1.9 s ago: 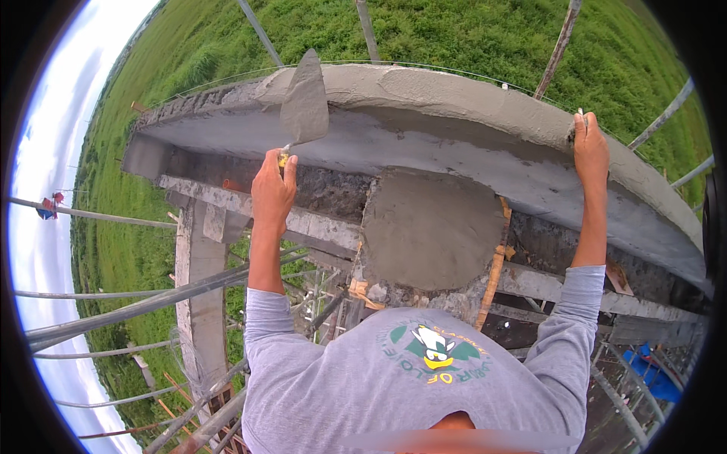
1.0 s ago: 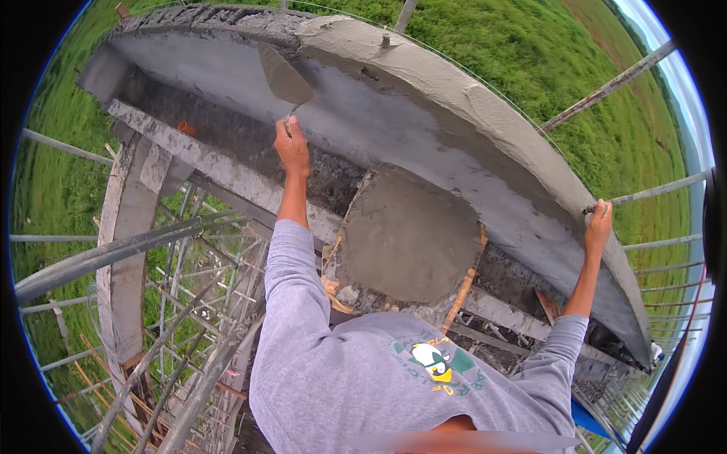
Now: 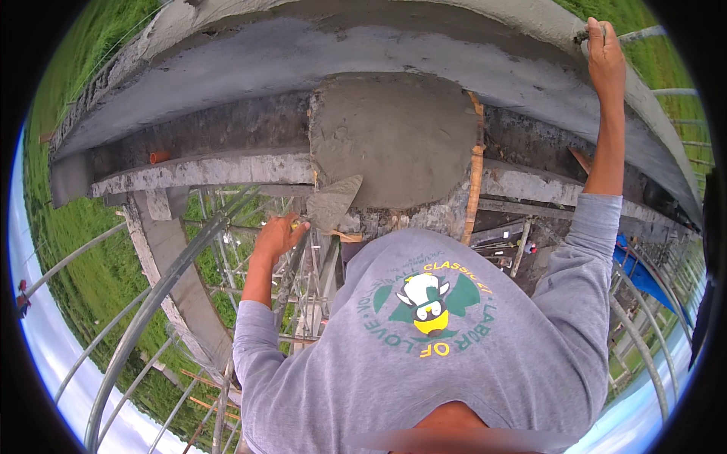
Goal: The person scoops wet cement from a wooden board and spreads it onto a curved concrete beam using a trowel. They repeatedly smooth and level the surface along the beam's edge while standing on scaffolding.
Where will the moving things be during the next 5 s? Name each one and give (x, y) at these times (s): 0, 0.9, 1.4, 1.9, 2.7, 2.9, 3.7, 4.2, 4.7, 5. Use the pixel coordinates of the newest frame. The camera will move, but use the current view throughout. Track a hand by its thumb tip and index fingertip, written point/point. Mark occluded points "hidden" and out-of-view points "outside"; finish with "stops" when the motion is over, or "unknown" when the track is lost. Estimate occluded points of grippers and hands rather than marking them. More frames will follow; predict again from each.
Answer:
pointed trowel with yellow and black handle: (327, 209) (308, 116) (329, 111) (388, 111) (285, 77) (104, 70) (118, 107) (351, 163) (418, 157) (418, 157)
left hand: (306, 222)/(294, 216) (288, 120)/(278, 114) (310, 111)/(298, 104) (372, 112)/(358, 103) (238, 114)/(227, 106) (82, 135)/(74, 127) (147, 136)/(138, 135) (355, 192)/(349, 200) (526, 55)/(517, 37) (589, 21)/(575, 10)
right hand: (591, 22)/(588, 26) (595, 28)/(592, 35) (594, 27)/(592, 33) (591, 28)/(591, 32) (590, 23)/(589, 33) (591, 24)/(589, 36) (573, 23)/(578, 18) (574, 11)/(576, 19) (559, 11)/(567, 15) (544, 6)/(547, 9)

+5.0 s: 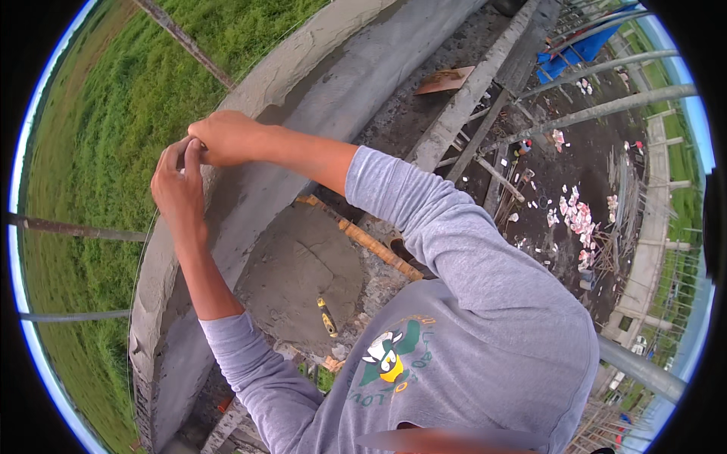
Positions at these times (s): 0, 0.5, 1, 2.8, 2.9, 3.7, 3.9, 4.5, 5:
left hand: (193, 139)/(192, 138) (176, 149)/(190, 149) (170, 151)/(183, 149) (186, 154)/(197, 150) (186, 153)/(197, 148) (166, 176)/(173, 173) (161, 180)/(168, 175) (149, 189)/(157, 185) (410, 53)/(402, 49)
right hand: (198, 155)/(206, 143) (293, 142)/(294, 125) (454, 217)/(458, 228) (457, 196)/(456, 206) (452, 185)/(451, 196) (587, 139)/(589, 153) (639, 108)/(646, 129) (640, 96)/(642, 109) (645, 96)/(645, 100)

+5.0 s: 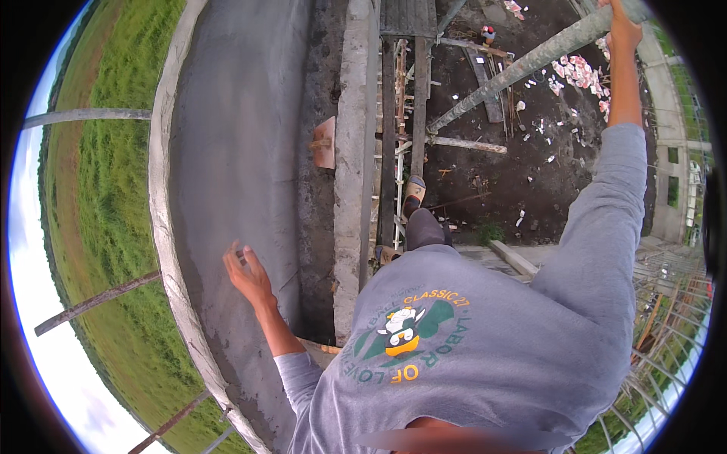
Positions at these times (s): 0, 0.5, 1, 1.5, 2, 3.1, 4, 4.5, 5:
left hand: (246, 249)/(239, 242) (361, 116)/(350, 100) (359, 22)/(347, 11) outside outside/(343, 4) outside outside outside unknown
right hand: outside (610, 1)/(615, 9) (625, 35)/(636, 42) (658, 95)/(658, 100) (516, 97)/(515, 119) outside/(512, 11) outside outside unknown

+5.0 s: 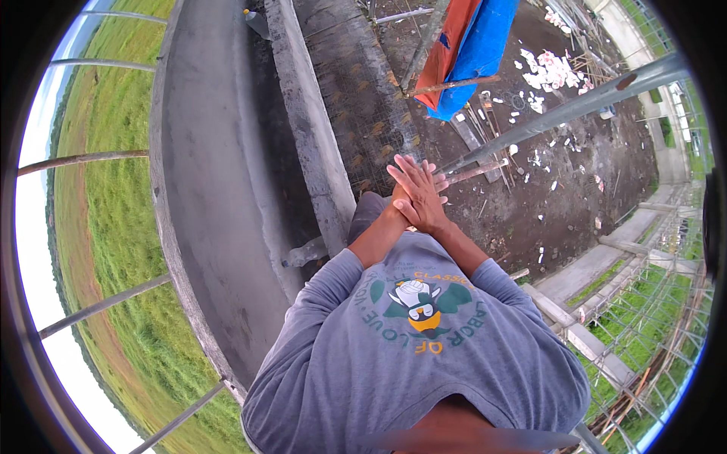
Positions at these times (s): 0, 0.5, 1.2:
left hand: (417, 169)/(420, 159) (314, 123)/(293, 121) (308, 21)/(299, 23)
right hand: (410, 190)/(414, 159) (436, 90)/(441, 92) (367, 12)/(358, 27)

